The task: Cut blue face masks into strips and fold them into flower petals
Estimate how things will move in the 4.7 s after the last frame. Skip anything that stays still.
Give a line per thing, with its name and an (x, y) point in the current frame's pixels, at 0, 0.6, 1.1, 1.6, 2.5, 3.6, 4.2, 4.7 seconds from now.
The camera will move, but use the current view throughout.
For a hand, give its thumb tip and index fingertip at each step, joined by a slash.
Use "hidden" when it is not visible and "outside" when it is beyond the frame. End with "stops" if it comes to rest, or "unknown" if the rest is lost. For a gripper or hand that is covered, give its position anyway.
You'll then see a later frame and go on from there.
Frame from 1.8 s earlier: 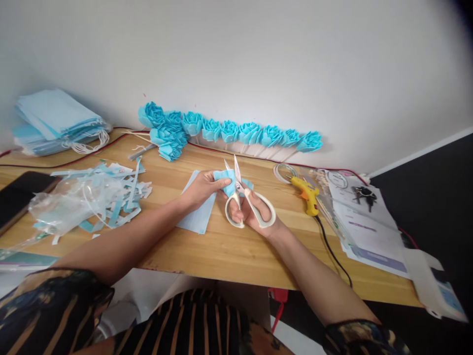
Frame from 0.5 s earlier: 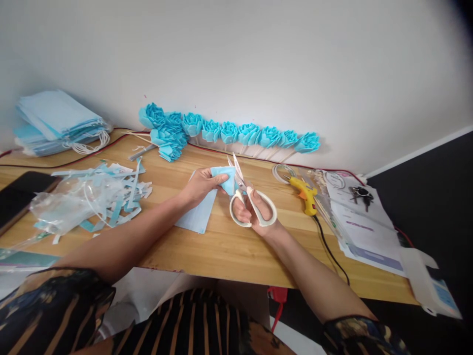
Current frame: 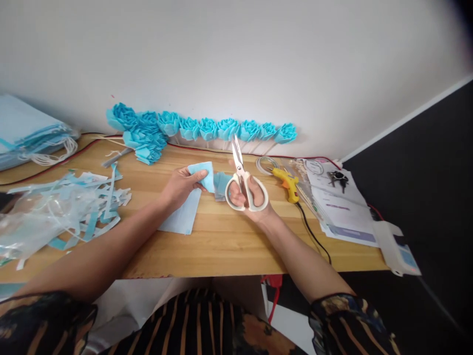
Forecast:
white-handled scissors: (243, 179) (255, 182) (263, 182) stops
cut blue mask piece: (203, 175) (203, 175) (212, 188) (216, 180) (218, 181) (235, 172) (221, 180) (220, 180)
left hand: (211, 172)/(207, 178) (210, 170)/(202, 180) (221, 184)/(213, 186) (218, 177)/(210, 183) (216, 178)/(207, 189) (219, 182)/(208, 192) (214, 175)/(207, 186) (219, 179)/(209, 187)
right hand: (247, 173)/(228, 172) (258, 182)/(258, 172) (215, 180)/(215, 178) (222, 177)/(221, 172) (227, 177)/(227, 186) (247, 163)/(244, 175) (224, 178)/(221, 177) (221, 181)/(220, 184)

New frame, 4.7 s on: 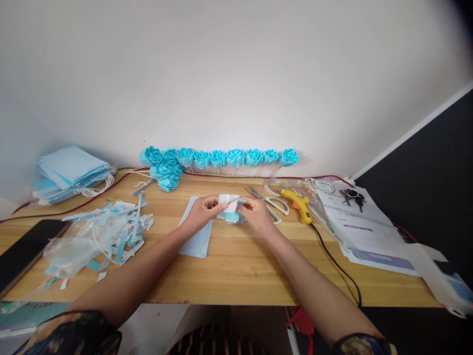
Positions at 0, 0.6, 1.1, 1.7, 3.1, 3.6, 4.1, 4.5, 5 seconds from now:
cut blue mask piece: (230, 204) (231, 207) (228, 207) (227, 210) (238, 199) (215, 216) (217, 213) (219, 216) (223, 210)
left hand: (229, 203)/(220, 211) (228, 203)/(222, 207) (229, 202)/(221, 207) (229, 203)/(221, 211) (221, 197)/(218, 196) (223, 199)/(224, 192) (229, 206)/(225, 185) (228, 209)/(228, 189) (230, 205)/(221, 215)
right hand: (231, 204)/(230, 208) (232, 204)/(231, 206) (230, 205)/(230, 189) (231, 203)/(234, 205) (250, 188)/(250, 187) (228, 207)/(227, 206) (230, 204)/(230, 203) (229, 205)/(231, 198) (241, 194)/(242, 195)

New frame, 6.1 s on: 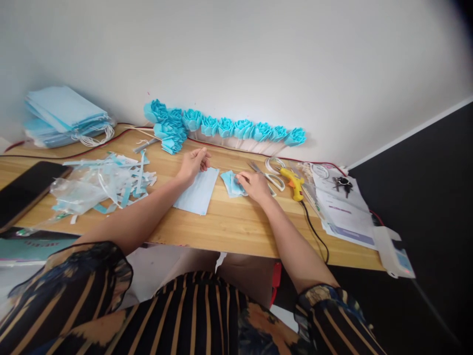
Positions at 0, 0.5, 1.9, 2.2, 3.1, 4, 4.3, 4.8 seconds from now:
pale blue face mask: (197, 192) (197, 192) (202, 195) (204, 192) (233, 170) (278, 163) (278, 165) (250, 178)
left hand: (206, 147)/(209, 157) (207, 150)/(210, 159) (208, 172)/(208, 172) (212, 162)/(212, 164) (231, 165)/(228, 169) (222, 150)/(220, 162) (222, 183)/(215, 189) (247, 173)/(246, 162)
right hand: (238, 176)/(235, 181) (242, 172)/(238, 174) (239, 175)/(233, 174) (240, 173)/(235, 172) (244, 166)/(247, 176) (290, 149)/(278, 153) (296, 150)/(286, 152) (263, 155)/(254, 160)

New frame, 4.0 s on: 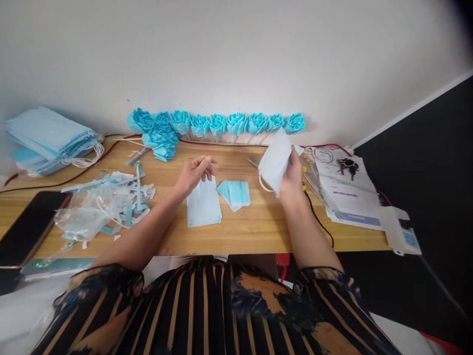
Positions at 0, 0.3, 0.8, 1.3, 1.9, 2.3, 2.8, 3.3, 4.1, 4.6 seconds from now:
cut blue mask piece: (239, 193) (239, 193) (237, 197) (236, 200) (232, 169) (228, 177) (230, 179) (233, 196) (232, 199) (208, 185)
cut blue mask piece: (225, 191) (225, 191) (225, 191) (225, 191) (230, 177) (226, 188) (228, 192) (226, 206) (224, 208) (206, 193)
pale blue face mask: (275, 161) (275, 162) (247, 180) (195, 191) stops
small white mask piece: hidden hidden hidden hidden hidden hidden hidden (241, 163) (240, 173) (236, 179)
left hand: (214, 156)/(215, 166) (220, 188)/(214, 193) (243, 178)/(241, 163) (191, 167)/(189, 147) (234, 167)/(238, 165) (229, 176)/(230, 170) (227, 172)/(225, 185) (236, 191)/(236, 193) (236, 193)/(235, 191) (220, 165)/(221, 161)
right hand: (287, 143)/(275, 147) (293, 142)/(283, 145) (258, 156)/(250, 160) (232, 198)/(231, 191) (236, 178)/(234, 156) (241, 170)/(239, 157) (241, 168)/(242, 175) (250, 164)/(248, 165) (234, 179)/(235, 169) (238, 172)/(239, 175)

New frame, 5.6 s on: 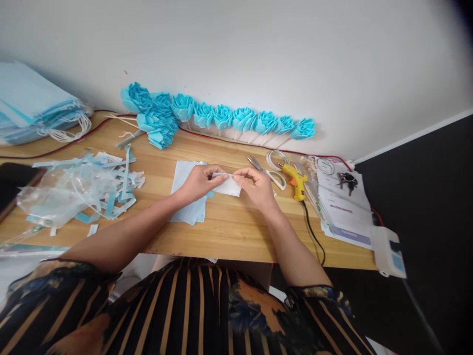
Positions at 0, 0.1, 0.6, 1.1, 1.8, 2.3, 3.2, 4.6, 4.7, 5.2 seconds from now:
cut blue mask piece: (209, 193) (209, 193) (209, 193) (209, 193) (209, 193) (209, 193) (200, 174) (233, 178) stops
left hand: (229, 176)/(225, 181) (231, 180)/(224, 186) (233, 187)/(219, 195) (210, 145)/(209, 163) (212, 150)/(211, 165) (206, 151)/(207, 164) (193, 139)/(198, 154) unknown
right hand: (234, 176)/(232, 176) (236, 175)/(234, 177) (242, 171)/(240, 173) (239, 180)/(237, 177) (238, 183)/(235, 181) (237, 173)/(233, 175) (207, 177)/(205, 173) (237, 175)/(236, 184) stops

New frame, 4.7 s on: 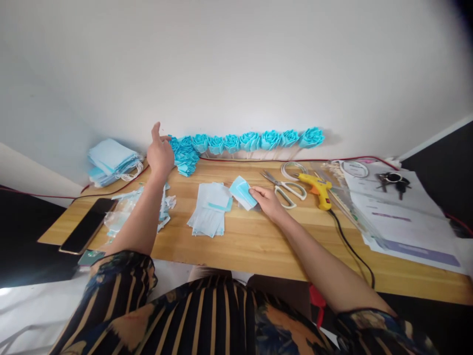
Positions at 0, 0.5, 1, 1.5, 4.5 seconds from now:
cut blue mask piece: (242, 192) (244, 192) (244, 192) (244, 192) (258, 184)
left hand: (168, 142)/(161, 122) (190, 141)/(191, 121) (212, 145)/(213, 124) (239, 137)/(244, 115) unknown
right hand: (249, 189)/(250, 199) (249, 189)/(250, 198) (249, 189)/(249, 197) (249, 190)/(250, 199) (262, 183)/(262, 185)

